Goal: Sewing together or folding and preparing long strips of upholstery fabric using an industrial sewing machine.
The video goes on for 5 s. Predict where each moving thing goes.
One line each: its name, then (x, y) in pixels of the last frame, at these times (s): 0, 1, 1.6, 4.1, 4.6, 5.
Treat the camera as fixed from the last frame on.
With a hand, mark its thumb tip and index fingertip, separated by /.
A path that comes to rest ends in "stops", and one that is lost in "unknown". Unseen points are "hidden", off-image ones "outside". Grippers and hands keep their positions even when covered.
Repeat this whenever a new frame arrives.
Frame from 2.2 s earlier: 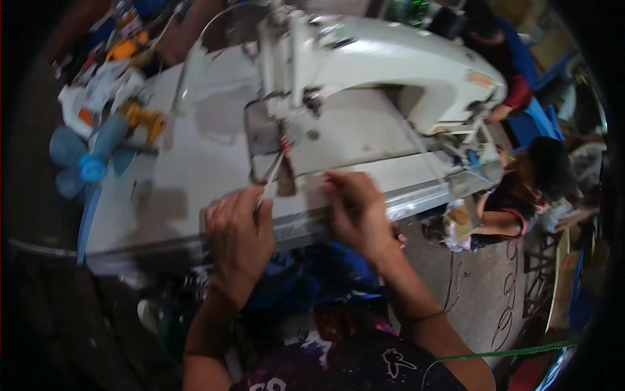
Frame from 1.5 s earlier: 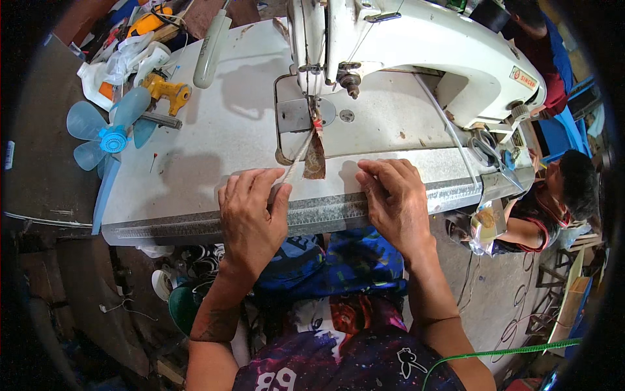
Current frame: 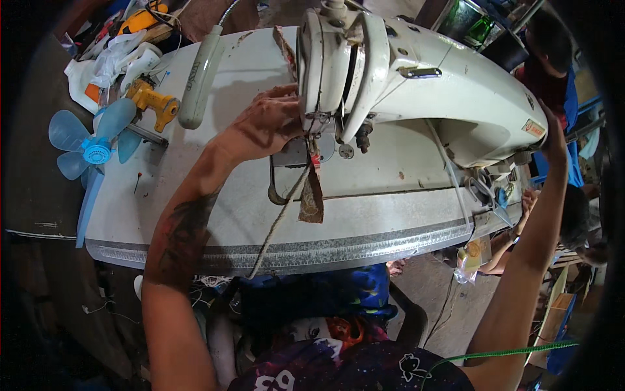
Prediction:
patterned fabric piping with white cord: (312, 161) (308, 140) (296, 144) (252, 129) (244, 139) (238, 147)
long flat floral fabric strip: hidden hidden hidden (463, 267) (371, 258) (386, 266)
sewing machine handwheel: (543, 135) (543, 133) (544, 132) hidden hidden (518, 135)
left hand: (299, 129)/(313, 120) (291, 130)/(297, 123) (282, 136)/(282, 135) (293, 186)/(297, 156) (417, 232)/(479, 208) (412, 232)/(483, 212)
right hand: (544, 109)/(534, 99) (534, 114)/(527, 104) (539, 110)/(531, 99) (536, 257)/(537, 242) (375, 274)/(375, 269) (374, 257)/(377, 256)

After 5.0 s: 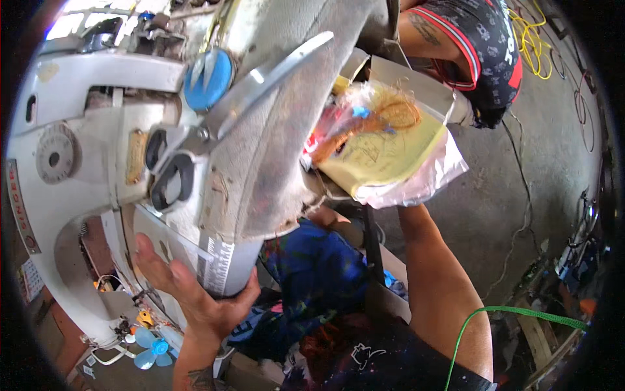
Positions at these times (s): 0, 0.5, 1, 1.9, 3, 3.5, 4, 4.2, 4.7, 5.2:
patterned fabric piping with white cord: (156, 316) (161, 319) (161, 319) (148, 304) (150, 304) (148, 310) (150, 316) (145, 314) (137, 312) (140, 296)
long flat floral fabric strip: (374, 190) (374, 232) (213, 292) (203, 288) (210, 312) (208, 307) (206, 309) (205, 308) (193, 310) (197, 295)
left hand: (236, 267)/(166, 253) (298, 292)/(245, 306) (228, 332)/(240, 322) (171, 309)/(168, 306) (179, 318)/(178, 325) (174, 323)/(166, 315) (160, 322)/(160, 311) (158, 323)/(161, 314) (152, 324)/(154, 309) (157, 303)/(160, 296)
right hand: (382, 163)/(385, 157) (394, 272)/(396, 268) (169, 328)/(202, 286) (183, 309)/(192, 305) (212, 326)/(191, 327) (179, 321)/(175, 317) (174, 308)/(175, 304) (168, 309)/(177, 304) (160, 313)/(161, 313) (185, 323)/(173, 296)

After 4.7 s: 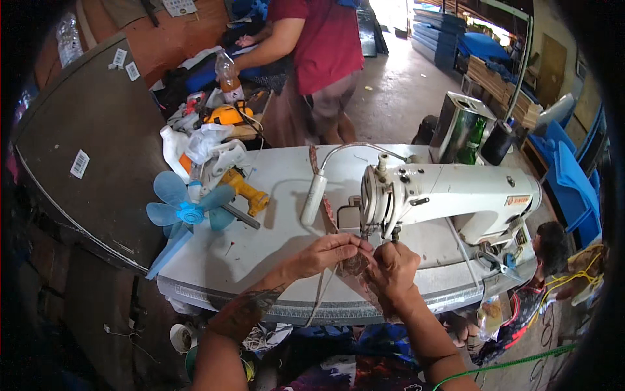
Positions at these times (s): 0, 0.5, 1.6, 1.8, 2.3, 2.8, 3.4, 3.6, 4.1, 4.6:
patterned fabric piping with white cord: (329, 217) (327, 215) (335, 220) (332, 223) (335, 222) (335, 223) (329, 229) (328, 231) (326, 232) (324, 234)
long flat floral fabric strip: (363, 282) (351, 276) (336, 308) (328, 300) (332, 302) (329, 302) (329, 304) stops
left hand: (354, 248)/(368, 248) (352, 243)/(355, 244) (330, 244)/(332, 242) (343, 244)/(343, 243) (342, 247)/(344, 243) (343, 250)/(348, 246) (350, 251)/(351, 247) (352, 252)/(351, 247) (353, 256)/(349, 253) (353, 250)/(347, 250)
right hand: (363, 254)/(378, 259) (353, 279)/(359, 258) (313, 377)/(313, 374) (379, 286)/(375, 288) (356, 265)/(358, 250) (367, 259)/(362, 249) (370, 257)/(364, 253) (367, 258)/(363, 256) (374, 257)/(371, 245) (372, 259)/(370, 249)

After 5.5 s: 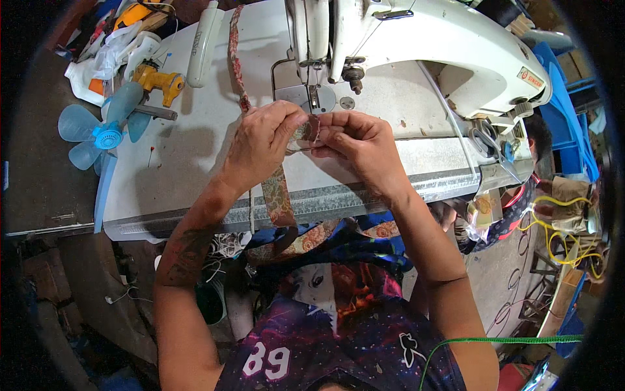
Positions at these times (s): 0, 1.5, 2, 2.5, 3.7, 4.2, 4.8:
patterned fabric piping with white cord: (244, 100) (235, 95) (235, 94) (232, 92) (231, 92) (231, 89) (248, 69)
left hand: (299, 117)/(295, 114) (302, 107)/(299, 102) (296, 106)/(301, 101) (291, 106)/(299, 101) (290, 109)/(305, 106) stops
right hand: (323, 128)/(313, 119) (325, 109)/(326, 114) (324, 99)/(328, 114) (322, 100)/(329, 113) (558, 49)/(564, 55) (547, 66)/(540, 58) (556, 101)/(546, 88)

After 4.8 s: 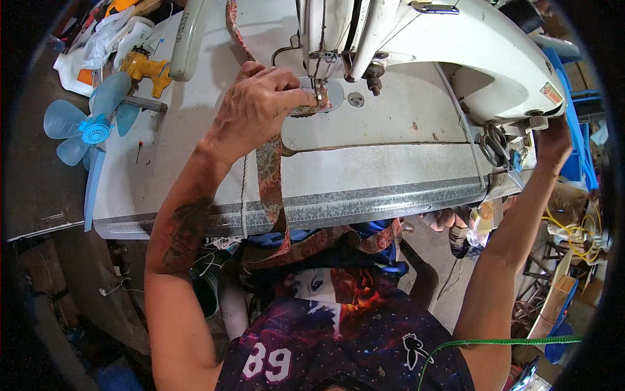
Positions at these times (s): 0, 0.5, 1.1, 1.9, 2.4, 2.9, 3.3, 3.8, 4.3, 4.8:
patterned fabric piping with white cord: (246, 57) (248, 54) (251, 61) (253, 68) (251, 68) (254, 65) (253, 59) (250, 51) (244, 43) (242, 45)
left hand: (289, 98)/(307, 101) (289, 100)/(307, 97) (288, 109)/(302, 97) (282, 115)/(303, 105) (277, 112)/(305, 105) (280, 107)/(304, 101) (284, 101)/(305, 93) (282, 93)/(304, 84) (304, 76)/(299, 72) (296, 83)/(301, 72)
right hand: (567, 114)/(558, 99) (526, 131)/(534, 121) (331, 114)/(327, 101) (342, 123)/(330, 106) (340, 121)/(331, 106) (340, 117)/(330, 98) (339, 111)/(331, 91) (342, 110)/(331, 84) unknown

